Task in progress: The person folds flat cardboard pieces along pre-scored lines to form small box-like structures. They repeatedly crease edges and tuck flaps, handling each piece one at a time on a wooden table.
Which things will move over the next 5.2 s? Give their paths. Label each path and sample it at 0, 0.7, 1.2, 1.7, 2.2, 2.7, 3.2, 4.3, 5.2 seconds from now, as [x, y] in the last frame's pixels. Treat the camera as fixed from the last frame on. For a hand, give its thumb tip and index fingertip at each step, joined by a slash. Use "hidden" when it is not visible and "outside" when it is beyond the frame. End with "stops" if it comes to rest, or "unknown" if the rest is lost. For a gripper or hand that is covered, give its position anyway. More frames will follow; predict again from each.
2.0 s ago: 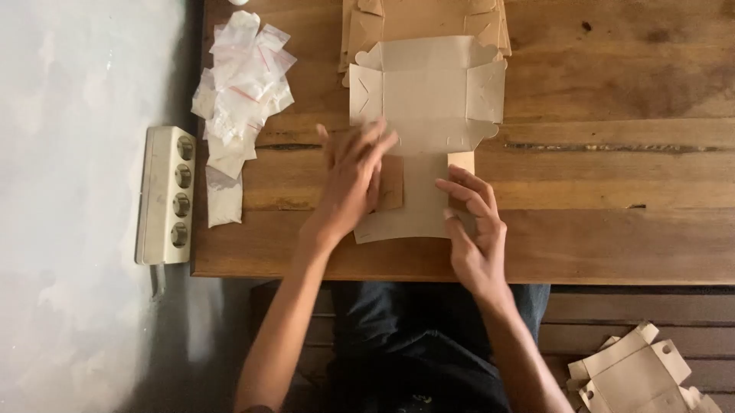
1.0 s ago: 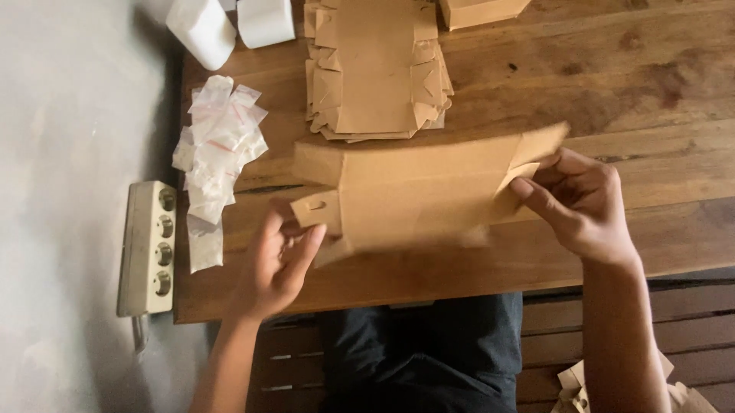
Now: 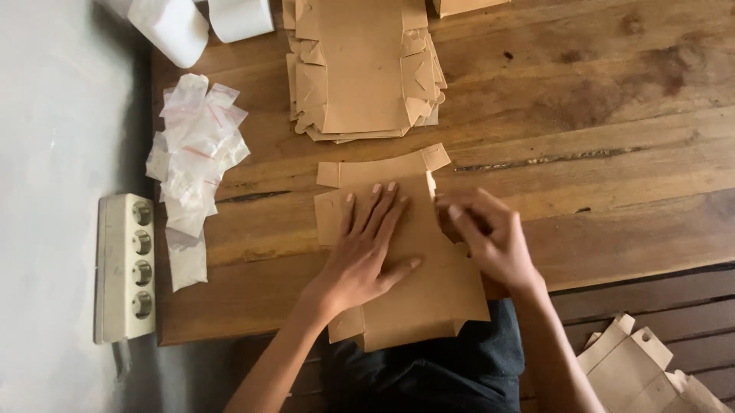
left hand: [419, 262]/[407, 196] [426, 249]/[417, 209] [420, 229]/[411, 209] [422, 233]/[409, 209] [422, 231]/[412, 208] [417, 231]/[407, 211] [417, 233]/[409, 209] [418, 233]/[416, 197] [417, 231]/[412, 199]
right hand: [450, 204]/[437, 200] [434, 225]/[462, 182] [425, 197]/[461, 153] [421, 180]/[459, 140] [429, 222]/[463, 176] [421, 171]/[455, 130] [433, 231]/[463, 182] [430, 215]/[459, 169] [419, 172]/[452, 129]

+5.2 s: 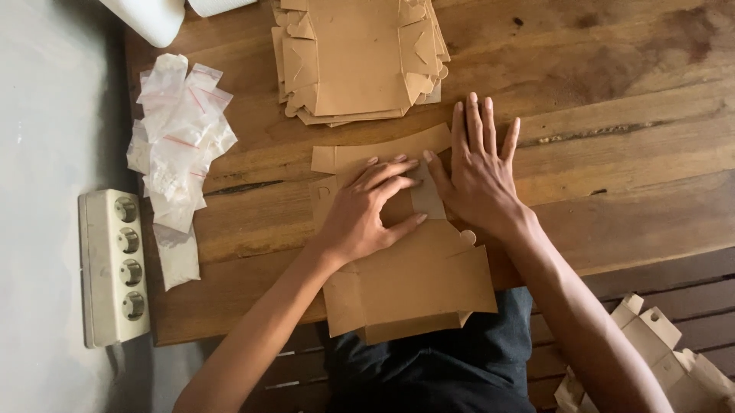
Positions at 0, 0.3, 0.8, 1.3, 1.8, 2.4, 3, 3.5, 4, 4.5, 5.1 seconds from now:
left hand: [422, 219]/[416, 186] [422, 220]/[420, 185] [421, 219]/[422, 183] [423, 217]/[417, 181] [423, 218]/[418, 182] [400, 214]/[398, 176] [342, 252]/[304, 215] [355, 248]/[310, 204] [357, 240]/[330, 199] [352, 239]/[360, 209] [346, 227]/[329, 199]
right hand: [423, 155]/[458, 106] [430, 184]/[462, 132] [434, 220]/[471, 166] [426, 173]/[463, 117] [429, 179]/[465, 128] [429, 177]/[458, 121] [403, 230]/[395, 173] [383, 224]/[402, 173] [384, 227]/[391, 176] [372, 234]/[363, 190] [372, 227]/[365, 193]

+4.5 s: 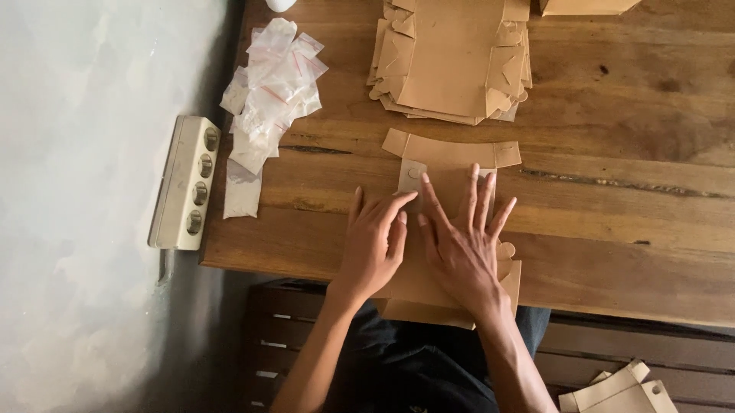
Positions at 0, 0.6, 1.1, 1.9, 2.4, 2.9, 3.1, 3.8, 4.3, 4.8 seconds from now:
left hand: [403, 217]/[417, 193] [400, 206]/[394, 175] [403, 166]/[390, 126] [398, 213]/[382, 171] [401, 180]/[386, 139] [403, 177]/[393, 132] [399, 200]/[386, 153] [403, 176]/[390, 131] [401, 183]/[389, 138] [398, 210]/[384, 166]

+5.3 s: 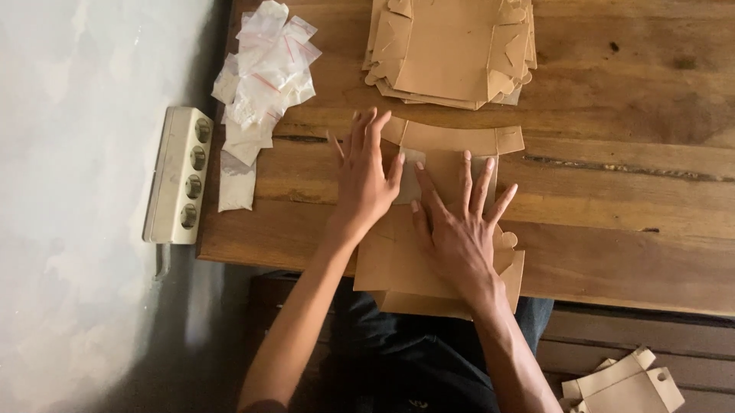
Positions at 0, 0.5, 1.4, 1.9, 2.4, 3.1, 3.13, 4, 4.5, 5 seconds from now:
flat cardboard box blank: [442, 218] [441, 218] [442, 218] [441, 217] [443, 218] [442, 218] [443, 218] [445, 220] [451, 218] [566, 64]
left hand: [402, 157]/[389, 113] [402, 154]/[392, 112] [407, 171]/[364, 135] [408, 143]/[361, 109] [407, 191]/[366, 151] [412, 147]/[371, 107] [412, 146]/[372, 106] [429, 208]/[392, 155] [401, 185]/[395, 164] [368, 82]/[364, 61]
right hand: [415, 206]/[417, 168] [414, 207]/[417, 167] [415, 206]/[418, 169] [412, 206]/[421, 183] [416, 205]/[417, 167] [416, 206]/[418, 168] [416, 206]/[418, 167] [432, 203]/[458, 158] [522, 201]/[529, 162] [718, 69]/outside

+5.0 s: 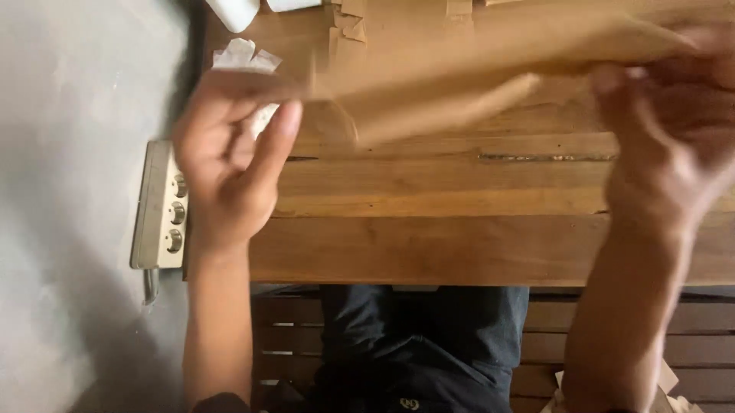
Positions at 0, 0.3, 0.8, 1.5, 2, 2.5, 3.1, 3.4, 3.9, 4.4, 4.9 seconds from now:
flat cardboard box blank: [459, 75] [409, 158] [397, 195] [399, 190] stops
left hand: [289, 106]/[284, 89] [324, 230]/[332, 240] [357, 236]/[358, 248] [446, 248]/[413, 181] [446, 250]/[415, 178] [443, 250]/[420, 176] [445, 254]/[429, 186] [447, 253]/[425, 186] [447, 253]/[424, 186] [446, 254]/[424, 186] [445, 248]/[422, 184]
right hand: [600, 65]/[667, 41] [524, 196]/[515, 206] [479, 223]/[463, 235] [452, 202]/[446, 184] [455, 207]/[448, 183] [437, 221]/[429, 188] [440, 188]/[475, 153] [428, 174]/[475, 134] [427, 178]/[477, 137] [440, 207]/[483, 164] [428, 159]/[476, 114]

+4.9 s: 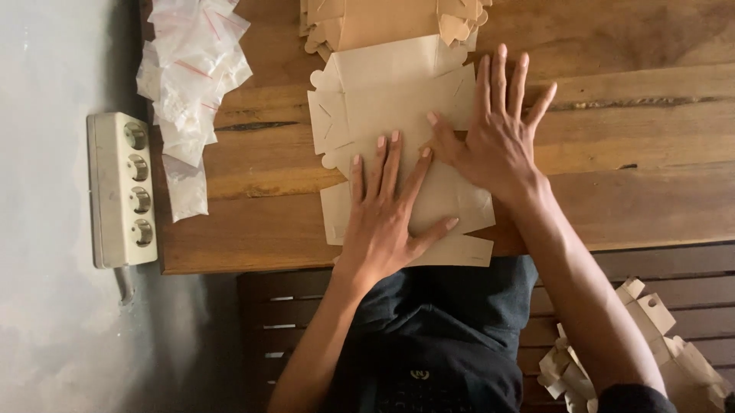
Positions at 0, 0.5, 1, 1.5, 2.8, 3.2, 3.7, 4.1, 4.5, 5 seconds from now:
right hand: [432, 116]/[487, 55] [454, 172]/[506, 109] [442, 149]/[508, 87] [436, 139]/[500, 78] [436, 136]/[498, 71] [450, 181]/[504, 122] [432, 136]/[501, 81] [433, 115]/[497, 60] [449, 176]/[502, 123] [443, 147]/[504, 94]

